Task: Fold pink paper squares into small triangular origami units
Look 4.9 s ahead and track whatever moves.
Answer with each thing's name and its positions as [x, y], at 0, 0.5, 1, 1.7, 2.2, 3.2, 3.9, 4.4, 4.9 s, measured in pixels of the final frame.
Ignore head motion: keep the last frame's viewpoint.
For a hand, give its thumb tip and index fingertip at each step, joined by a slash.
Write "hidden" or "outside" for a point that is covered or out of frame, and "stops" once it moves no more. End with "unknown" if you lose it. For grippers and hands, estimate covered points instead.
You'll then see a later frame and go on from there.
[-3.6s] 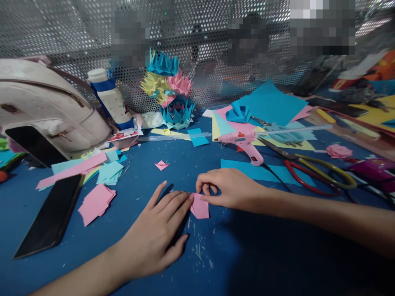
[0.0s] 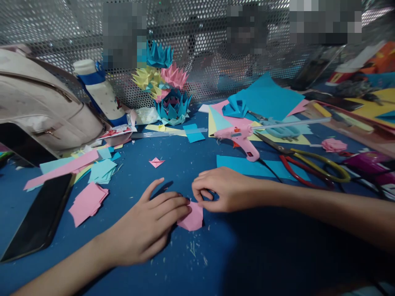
left hand: [170, 223]/[194, 213] [192, 213]/[184, 210] [181, 202]/[181, 204] [184, 197]/[188, 203] [183, 198]/[189, 203] [178, 210]/[181, 215] [185, 200]/[181, 203] [181, 197]/[180, 201] [182, 197]/[183, 199]
right hand: [204, 201]/[203, 204] [203, 203]/[202, 204] [199, 204]/[199, 204] [198, 203]/[195, 201] [200, 196]/[194, 199] [201, 197]/[191, 200] [196, 202]/[198, 203] [198, 213]/[198, 208] [198, 215]/[198, 210]

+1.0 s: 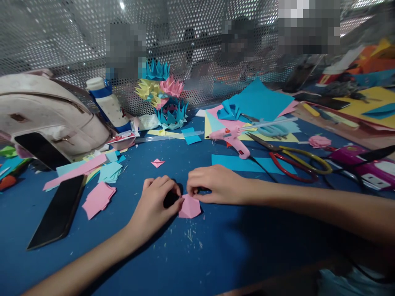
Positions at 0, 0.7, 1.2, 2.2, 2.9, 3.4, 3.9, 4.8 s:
left hand: [180, 196]/[179, 197] [182, 189]/[185, 195] [181, 191]/[186, 195] [176, 201]/[179, 206] [183, 194]/[179, 196] stops
right hand: [195, 196]/[195, 196] [194, 196]/[192, 195] [195, 189]/[191, 193] [196, 189]/[189, 193] [192, 194]/[195, 197] [193, 202]/[195, 200] [194, 205]/[195, 202] [190, 196]/[192, 194]

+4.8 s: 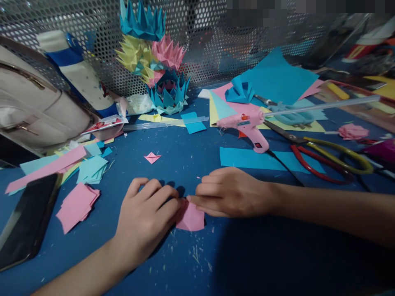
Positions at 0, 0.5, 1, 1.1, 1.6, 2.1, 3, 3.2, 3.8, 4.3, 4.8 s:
pink origami paper square: [189, 215] [190, 216] [191, 217] [190, 217] [190, 217] [191, 217] [192, 220] [190, 218] [193, 223] [198, 215] [199, 216]
left hand: [182, 201]/[181, 204] [171, 211]/[179, 206] [172, 213]/[181, 213] [171, 213]/[179, 213] [166, 211]/[179, 213] [184, 198]/[179, 203] [177, 221]/[183, 212] [173, 223]/[179, 216] [180, 234]/[188, 220] [197, 247]/[194, 217] [195, 243]/[195, 220]
right hand: [195, 206]/[196, 200] [198, 206]/[191, 201] [196, 204]/[187, 202] [196, 204]/[187, 201] [195, 212]/[187, 203] [200, 220]/[194, 204] [198, 211]/[193, 202] [197, 208]/[197, 202] [199, 215]/[199, 204] [198, 196]/[195, 196] [200, 198]/[202, 202]

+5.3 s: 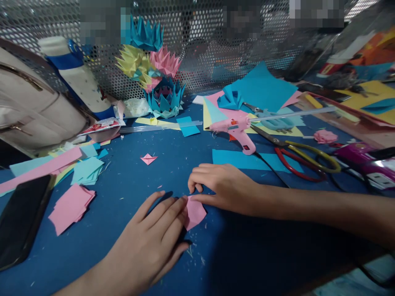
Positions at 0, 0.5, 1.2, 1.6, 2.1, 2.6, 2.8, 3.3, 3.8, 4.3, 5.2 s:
left hand: [190, 240]/[189, 217] [190, 237]/[190, 216] [186, 237]/[190, 216] [185, 236]/[194, 216] [190, 249]/[200, 221] [191, 251]/[199, 219] [191, 252]/[199, 220] [189, 252]/[201, 224] [187, 246]/[201, 222] [185, 247]/[201, 223] [188, 245]/[199, 219]
right hand: [191, 197]/[195, 193] [194, 198]/[194, 198] [209, 211]/[213, 213] [206, 221]/[204, 211] [203, 207]/[205, 211] [202, 207]/[203, 206] [202, 208]/[202, 206] [204, 208]/[204, 208] [206, 209]/[202, 208] [208, 210]/[211, 211] [216, 212]/[207, 213]

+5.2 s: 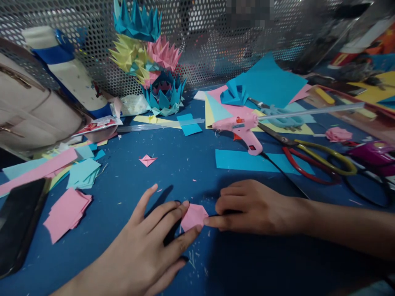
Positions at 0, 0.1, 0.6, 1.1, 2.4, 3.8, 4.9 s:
left hand: [189, 257]/[201, 228] [189, 256]/[200, 229] [186, 257]/[202, 233] [183, 253]/[204, 230] [182, 253]/[203, 231] [181, 251]/[198, 224] [185, 237]/[191, 229]
right hand: [220, 220]/[210, 221] [221, 221]/[210, 222] [204, 216]/[204, 214] [205, 215]/[205, 215] [207, 214]/[204, 214] [206, 224]/[195, 212] [214, 247]/[209, 236]

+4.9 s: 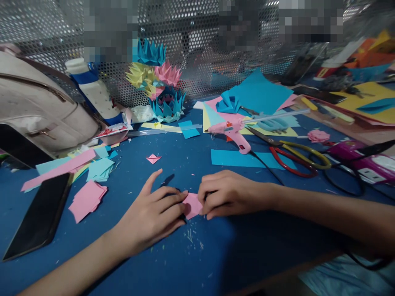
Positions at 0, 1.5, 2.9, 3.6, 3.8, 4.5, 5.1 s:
pink origami paper square: [193, 206] [184, 213] [185, 202] stops
left hand: [185, 214]/[190, 209] [178, 197]/[181, 188] [192, 239]/[198, 208] [193, 238]/[200, 207] [193, 238]/[200, 208] [192, 235]/[199, 206] [192, 233]/[198, 204]
right hand: [208, 220]/[204, 216] [188, 214]/[199, 208] [191, 194]/[190, 199] [187, 198]/[188, 199] stops

